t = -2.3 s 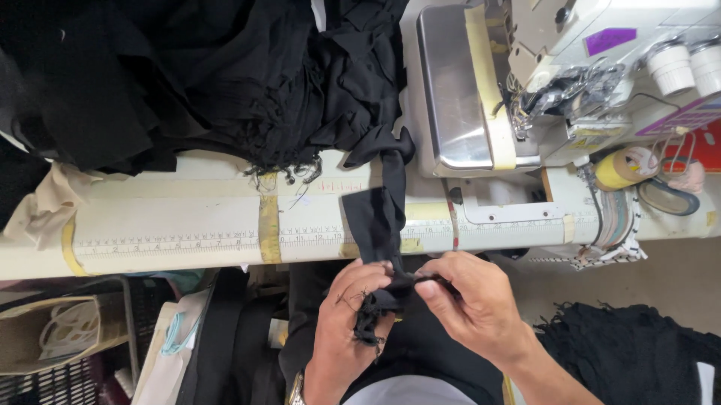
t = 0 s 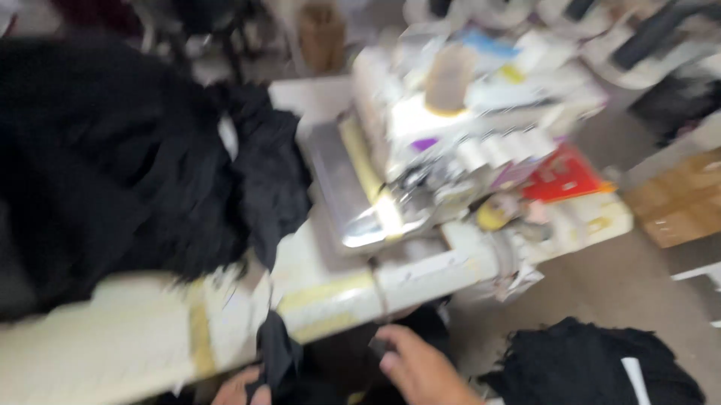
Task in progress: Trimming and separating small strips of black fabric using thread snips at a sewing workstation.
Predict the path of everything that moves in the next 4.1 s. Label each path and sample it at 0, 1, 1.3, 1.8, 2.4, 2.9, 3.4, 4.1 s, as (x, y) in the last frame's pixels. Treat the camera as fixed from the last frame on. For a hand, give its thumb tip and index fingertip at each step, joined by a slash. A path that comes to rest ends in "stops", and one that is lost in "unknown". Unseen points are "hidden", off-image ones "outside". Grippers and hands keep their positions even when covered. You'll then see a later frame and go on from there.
black thread snips: (381, 347) (331, 304) (314, 325) (319, 340) (312, 299) (322, 347) (321, 339) (312, 372)
chain of linked black fabric pieces: (270, 214) (258, 240) (265, 257) (267, 266) (266, 243) (290, 265) (278, 254) (273, 260)
bunch of small black fabric pieces: (274, 371) (278, 351) (289, 390) outside (293, 372) (303, 354) (297, 368) outside
left hand: (278, 337)/(277, 329) (297, 358)/(287, 348) (306, 381)/(298, 368) (307, 403)/(298, 385) (298, 363)/(299, 352) (311, 347)/(303, 320) (313, 364)/(284, 313) outside
right hand: (390, 343)/(384, 325) (330, 318)/(338, 308) (311, 332)/(320, 318) (319, 352)/(325, 336) (312, 310)/(323, 299) (328, 345)/(333, 339) (314, 347)/(319, 333) (309, 382)/(314, 369)

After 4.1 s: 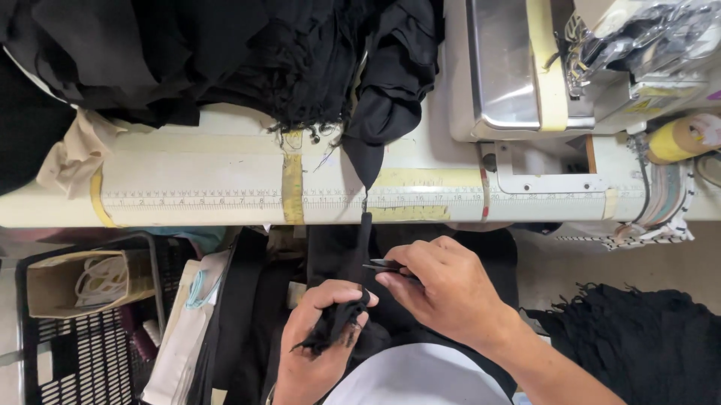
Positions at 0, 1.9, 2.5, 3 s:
black thread snips: (388, 267) (396, 205) (404, 258) (417, 266)
chain of linked black fabric pieces: (372, 141) hidden (405, 148) (404, 143)
bunch of small black fabric pieces: (335, 323) hidden (371, 294) (386, 289)
right hand: (383, 274)/(391, 264) (410, 228)/(400, 195) (412, 264)/(414, 258) (422, 269)/(416, 263)

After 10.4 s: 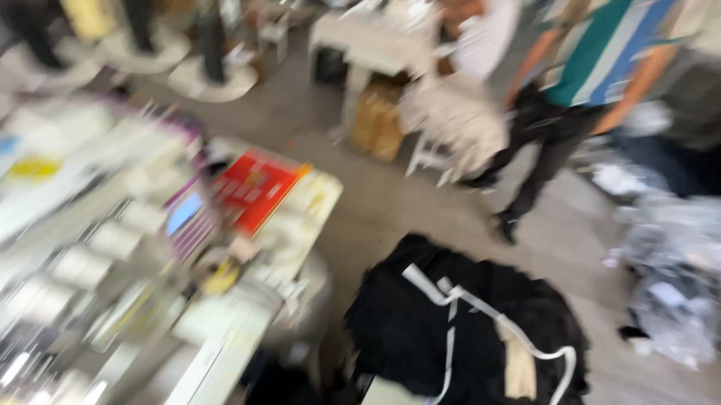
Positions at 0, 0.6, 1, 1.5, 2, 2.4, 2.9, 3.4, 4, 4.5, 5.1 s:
left hand: outside/(189, 374) outside outside outside outside outside outside outside outside outside outside
right hand: (256, 367)/(241, 350) outside outside outside outside outside outside outside outside outside outside

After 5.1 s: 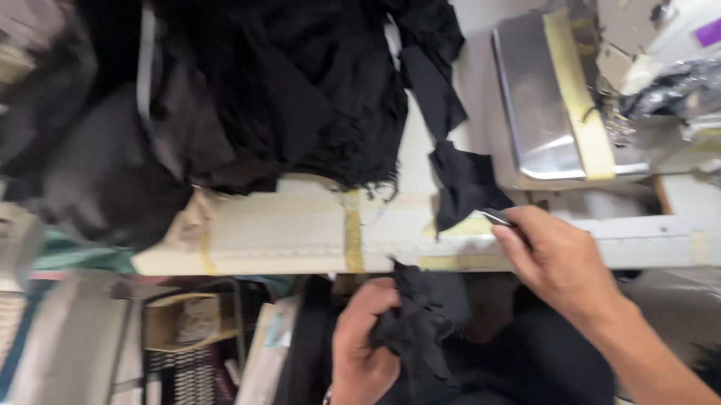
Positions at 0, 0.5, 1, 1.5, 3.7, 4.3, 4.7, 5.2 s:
black thread snips: (497, 218) (467, 225) (491, 322) (471, 274) hidden (468, 279) (487, 227) (467, 210)
chain of linked black fabric pieces: (456, 174) (461, 172) (454, 193) (454, 201) hidden (435, 148) stops
bunch of small black fabric pieces: hidden hidden hidden (464, 303) hidden (434, 321) (329, 332) hidden
left hand: (393, 322)/(395, 299) (261, 40)/outside (456, 267)/(458, 258) (454, 296)/(450, 274) unknown
right hand: (496, 236)/(504, 224) (477, 242)/(481, 224) (472, 316)/(479, 317) (471, 282)/(478, 278) (539, 281)/(538, 269) (475, 284)/(478, 283) (490, 238)/(509, 235) (451, 219)/(469, 201)

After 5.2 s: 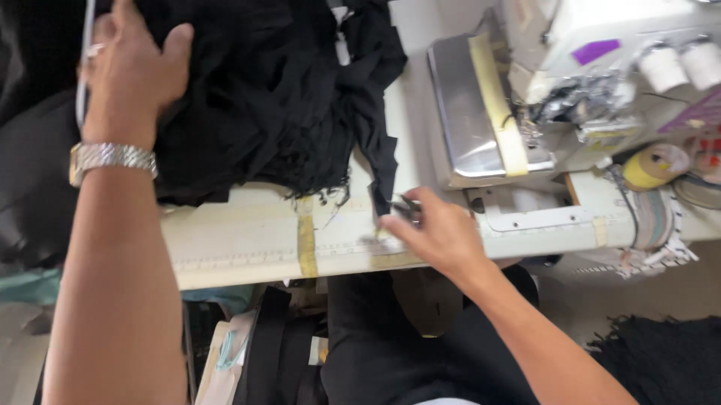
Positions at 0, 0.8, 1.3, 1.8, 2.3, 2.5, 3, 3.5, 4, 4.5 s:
black thread snips: (407, 209) (423, 280) (431, 276) (418, 219) (432, 268) (425, 288) (449, 231) (425, 279) (393, 274) (431, 229)
chain of linked black fabric pieces: (377, 146) (398, 197) (401, 193) (397, 184) (405, 193) (405, 201) (400, 177) (390, 170) (391, 161) (396, 153)
bunch of small black fabric pieces: hidden (409, 315) (415, 283) (420, 285) (417, 289) (419, 303) (396, 300) (384, 323) (389, 313) (414, 286)
left hand: (183, 23)/(133, 3) (409, 296)/(415, 292) (404, 281)/(418, 267) (403, 284)/(417, 272) (416, 295)/(405, 255) (406, 293)/(426, 269) (387, 306)/(403, 288) (369, 313)/(389, 306) (377, 313)/(393, 304) (407, 278)/(409, 268)
right hand: (392, 218)/(409, 201) (430, 286)/(434, 276) (437, 279)/(436, 275) (428, 224)/(439, 219) (430, 271)/(431, 261) (433, 290)/(432, 280) (427, 235)/(441, 235) (431, 283)/(429, 265) (393, 282)/(396, 269) (428, 241)/(427, 235)

